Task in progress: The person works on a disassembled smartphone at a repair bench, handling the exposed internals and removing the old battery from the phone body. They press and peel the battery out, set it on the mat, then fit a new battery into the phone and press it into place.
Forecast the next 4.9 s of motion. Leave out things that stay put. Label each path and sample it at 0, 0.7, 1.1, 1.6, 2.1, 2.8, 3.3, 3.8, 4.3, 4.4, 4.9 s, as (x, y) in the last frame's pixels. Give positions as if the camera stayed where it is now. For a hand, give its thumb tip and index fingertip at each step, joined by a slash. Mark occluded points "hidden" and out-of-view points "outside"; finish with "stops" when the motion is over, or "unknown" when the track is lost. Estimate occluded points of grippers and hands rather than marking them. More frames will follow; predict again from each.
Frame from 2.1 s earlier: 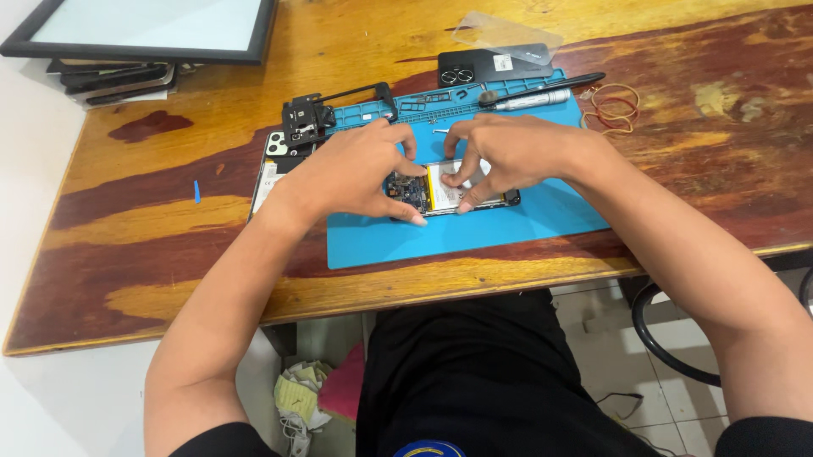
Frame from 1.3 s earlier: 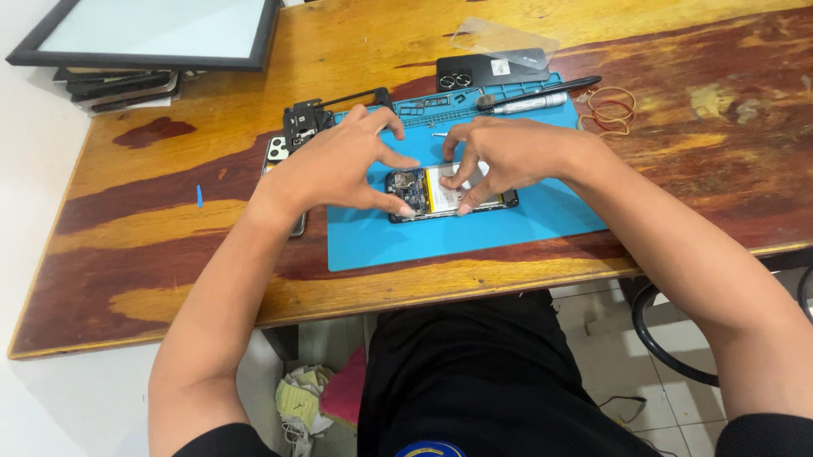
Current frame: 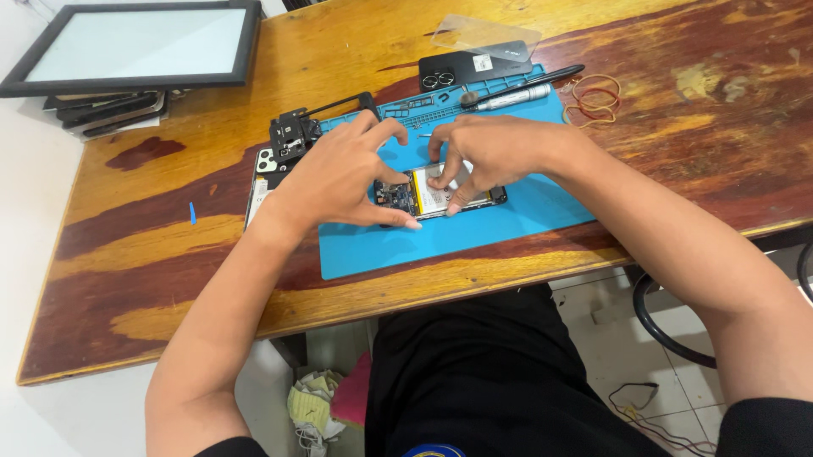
opened smartphone with exposed battery and blue circuit board: (440, 189) (441, 188) (438, 190) (440, 190) (439, 190) (439, 190) (451, 181) (456, 186) (460, 188) (457, 189) (415, 149)
left hand: (413, 235)/(397, 186) (417, 230)/(401, 181) (418, 231)/(405, 182) (414, 228)/(399, 179) (411, 238)/(399, 188) (414, 256)/(398, 209) (411, 193)/(369, 155) (403, 138)/(382, 149) (407, 137)/(389, 150) (409, 140)/(392, 154) (402, 125)/(400, 119)
right hand: (454, 215)/(440, 191) (456, 214)/(442, 191) (454, 215)/(442, 191) (460, 219)/(441, 191) (461, 219)/(438, 192) (460, 215)/(441, 191) (469, 215)/(435, 150) (471, 218)/(462, 161) (475, 221)/(455, 163) (469, 224)/(449, 159) (408, 178)/(423, 127)

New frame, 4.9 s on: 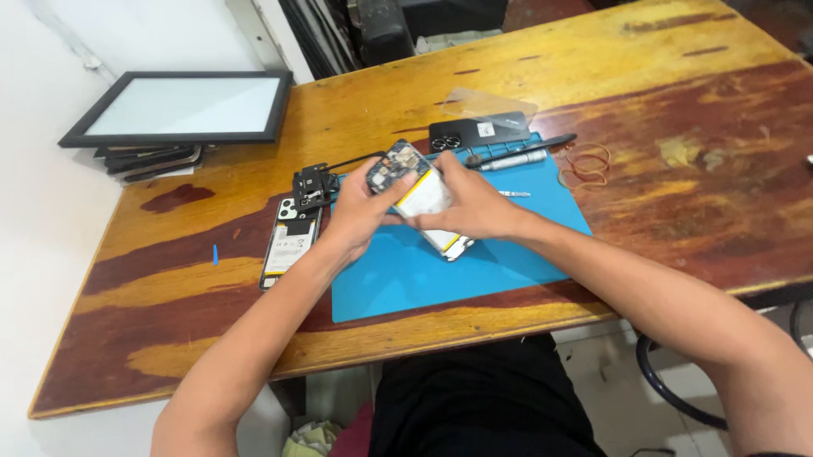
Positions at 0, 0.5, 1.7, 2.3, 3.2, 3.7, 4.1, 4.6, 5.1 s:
opened smartphone with exposed battery and blue circuit board: (423, 201) (408, 210) (421, 218) (423, 223) (421, 229) (421, 228) (424, 228) (430, 211) (445, 206)
left hand: (412, 179)/(410, 173) (403, 177)/(392, 156) (417, 173)/(414, 168) (417, 171)/(417, 169) (420, 182)/(419, 178) (421, 182)/(421, 175) (429, 185)/(426, 176) (416, 165)/(414, 169) (363, 184)/(388, 143)
right hand: (416, 227)/(431, 181) (422, 177)/(414, 188) (431, 179)/(427, 193) (435, 180)/(441, 196) (432, 185)/(451, 210) (434, 185)/(454, 208) (441, 183)/(460, 209) (433, 182)/(435, 167) (434, 245)/(422, 145)

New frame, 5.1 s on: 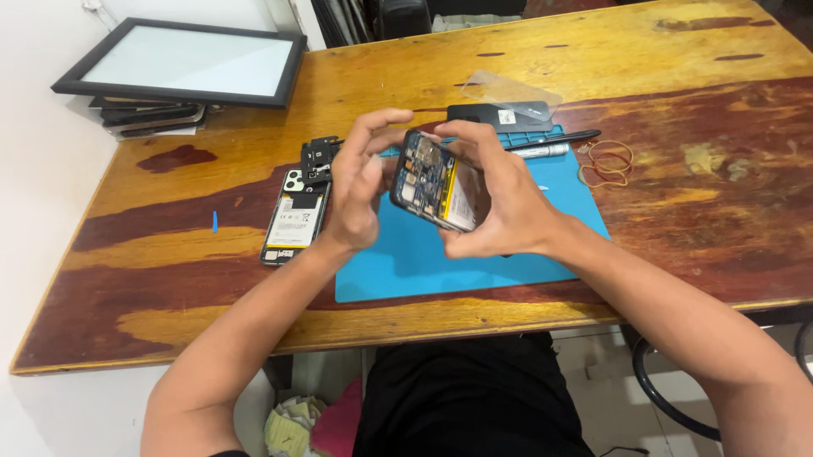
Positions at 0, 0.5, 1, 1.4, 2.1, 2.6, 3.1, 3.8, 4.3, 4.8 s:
opened smartphone with exposed battery and blue circuit board: (457, 193) (453, 226) (446, 233) (448, 232) (451, 231) (452, 227) (455, 217) (455, 200) (453, 212) (451, 226)
left hand: (378, 163)/(405, 122) (382, 244)/(386, 159) (396, 203)/(376, 176) (394, 205)/(377, 183) (395, 207)/(384, 191) (406, 206)/(382, 183) (392, 195)/(388, 178) (390, 163)/(393, 167) (392, 181)/(389, 184) (398, 200)/(390, 204)
right hand: (441, 233)/(441, 128) (440, 268)/(403, 173) (441, 275)/(391, 187) (442, 274)/(402, 188) (451, 271)/(408, 194) (455, 267)/(408, 187) (455, 251)/(416, 176) (450, 236)/(427, 154) (455, 251)/(422, 166) (458, 267)/(412, 181)

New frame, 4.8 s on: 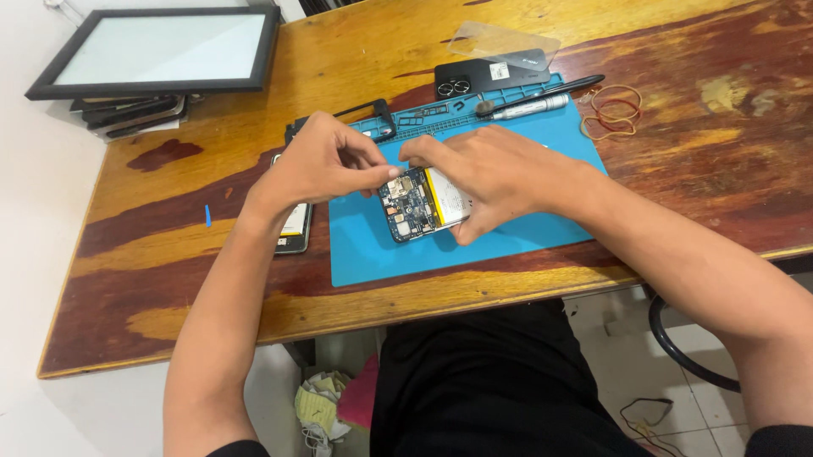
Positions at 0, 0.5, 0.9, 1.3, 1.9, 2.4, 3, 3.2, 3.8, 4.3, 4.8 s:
opened smartphone with exposed battery and blue circuit board: (451, 196) (449, 197) (450, 198) (450, 203) (445, 202) (443, 206) stops
left hand: (393, 174)/(386, 179) (394, 178)/(385, 178) (394, 180)/(387, 179) (397, 181)/(390, 180) (403, 183)/(386, 185) (356, 101)/(337, 110) (427, 226)/(435, 180) (427, 229)/(442, 190) (467, 259)/(476, 187) (474, 257)/(483, 187) (474, 259)/(495, 211)
right hand: (462, 237)/(405, 153) (462, 238)/(405, 153) (463, 241)/(406, 154) (462, 241)/(406, 160) (445, 237)/(406, 159) (435, 242)/(406, 162) (495, 162)/(494, 153) (494, 167)/(496, 159) (483, 167)/(492, 161) stops

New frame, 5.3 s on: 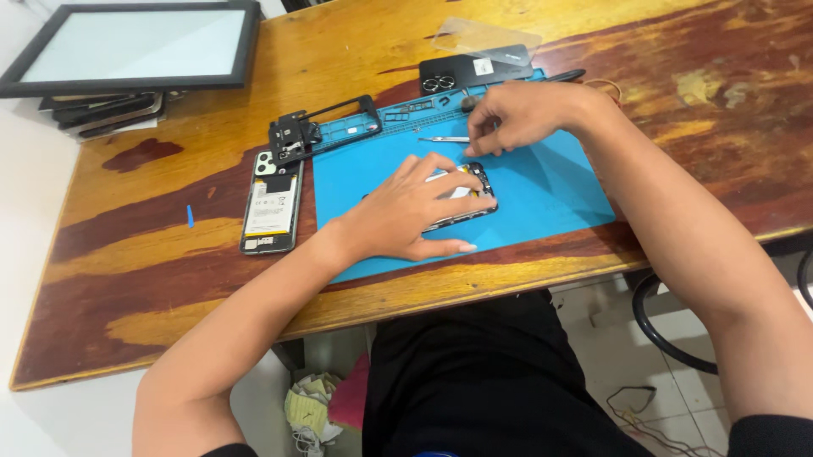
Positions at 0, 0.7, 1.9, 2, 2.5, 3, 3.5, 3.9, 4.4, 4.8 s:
black plastic phone midframe: (327, 128) (328, 123) (424, 178) (424, 175) (415, 157) (398, 145) (409, 153) (414, 166) (418, 178) (414, 128)
left hand: (472, 252)/(496, 201) (368, 148)/(323, 92) (430, 225)/(397, 164) (431, 212)/(399, 161) (398, 197)/(381, 143) (386, 181)/(361, 133) (393, 200)/(376, 139) (398, 191)/(388, 152) (386, 226)/(388, 156) (374, 197)/(378, 98)
right hand: (468, 159)/(481, 157) (482, 182)/(487, 159) (479, 211)/(445, 127) (476, 205)/(448, 141) (492, 209)/(458, 116) (493, 200)/(471, 123) (490, 192)/(467, 105) (470, 185)/(454, 126) (480, 197)/(467, 136) (470, 150)/(451, 75)

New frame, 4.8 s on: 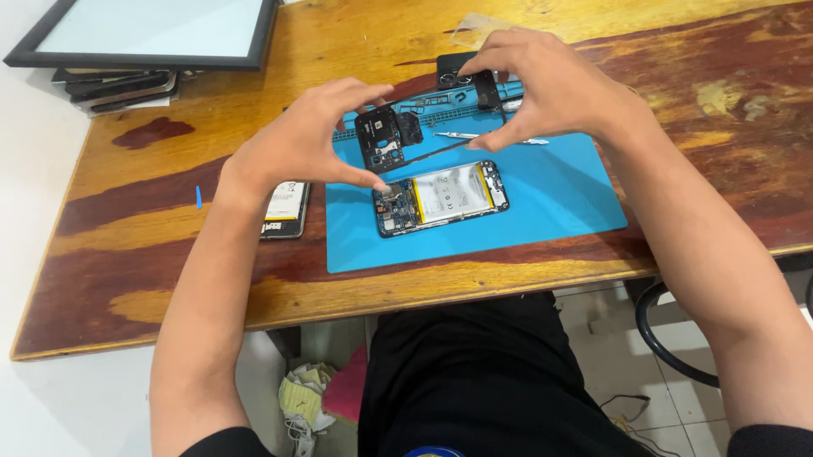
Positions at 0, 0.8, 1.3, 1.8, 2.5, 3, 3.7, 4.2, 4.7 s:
black plastic phone midframe: (429, 122) (439, 195) stops
left hand: (382, 190)/(393, 91) (392, 249)/(407, 171) (392, 251)/(409, 174) (389, 250)/(406, 174) (387, 253)/(400, 177) (386, 252)/(397, 177) (384, 250)/(395, 182) (383, 247)/(395, 174) (383, 249)/(417, 171)
right hand: (481, 148)/(467, 72) (495, 218)/(492, 155) (497, 225)/(486, 168) (496, 221)/(480, 167) (494, 223)/(472, 163) (495, 223)/(480, 169) (493, 224)/(482, 169) (494, 223)/(476, 165) (493, 221)/(471, 160)

